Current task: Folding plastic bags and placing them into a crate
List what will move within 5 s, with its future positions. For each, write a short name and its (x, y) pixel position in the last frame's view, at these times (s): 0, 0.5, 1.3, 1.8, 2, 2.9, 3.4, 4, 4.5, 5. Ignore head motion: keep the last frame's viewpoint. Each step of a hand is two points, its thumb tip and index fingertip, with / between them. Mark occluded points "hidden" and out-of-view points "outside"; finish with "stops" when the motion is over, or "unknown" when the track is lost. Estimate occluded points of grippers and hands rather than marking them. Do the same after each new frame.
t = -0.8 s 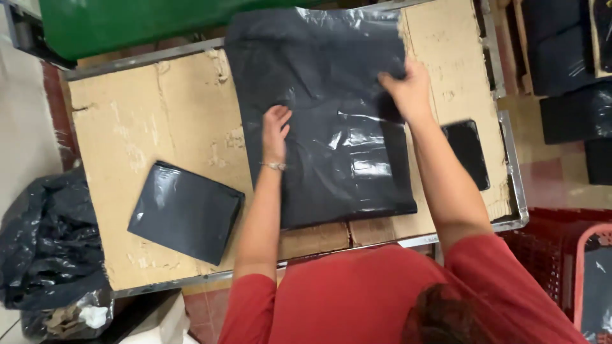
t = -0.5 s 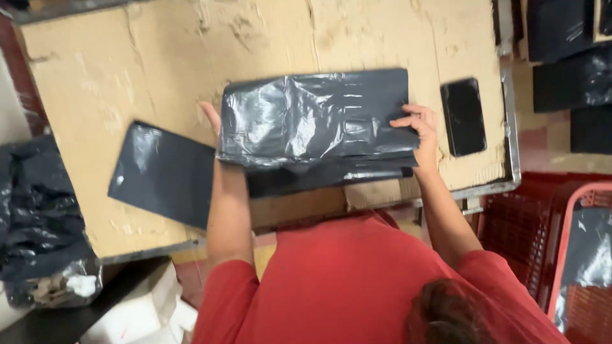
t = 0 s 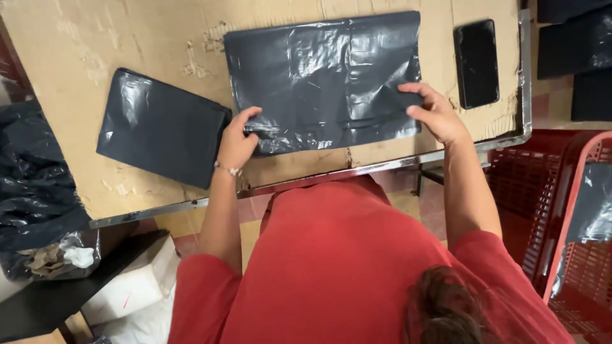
black plastic bag: (325, 84) (327, 88) (371, 103) (388, 92) (396, 94) (171, 118) (169, 113) (247, 171) (611, 277) (513, 258)
left hand: (253, 135)/(259, 107) (258, 151)/(261, 146) (345, 61)/(343, 93) (346, 74)/(331, 69) (367, 79)/(358, 66) (115, 109)/(98, 107) (143, 114)/(102, 92) (248, 180)/(252, 181) (466, 220)/(472, 213) (457, 186)/(459, 180)
right hand: (409, 108)/(400, 83) (412, 120)/(404, 119) (387, 159)/(382, 155) (408, 136)/(405, 135) (407, 133)/(405, 134) (199, 144)/(208, 131) (170, 188)/(152, 156) (281, 181)/(283, 155) outside (520, 277)/(519, 280)

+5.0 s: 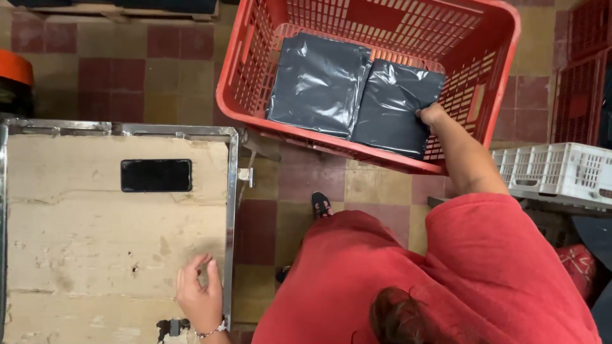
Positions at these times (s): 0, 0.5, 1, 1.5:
black plastic bag: (398, 107) (402, 112) (387, 125) hidden
left hand: (211, 262)/(208, 258) (214, 265)/(210, 262) (182, 342)/(178, 337) outside
right hand: (414, 111)/(422, 109) (415, 121)/(431, 113) (374, 85)/(393, 72) (156, 327)/(149, 318)

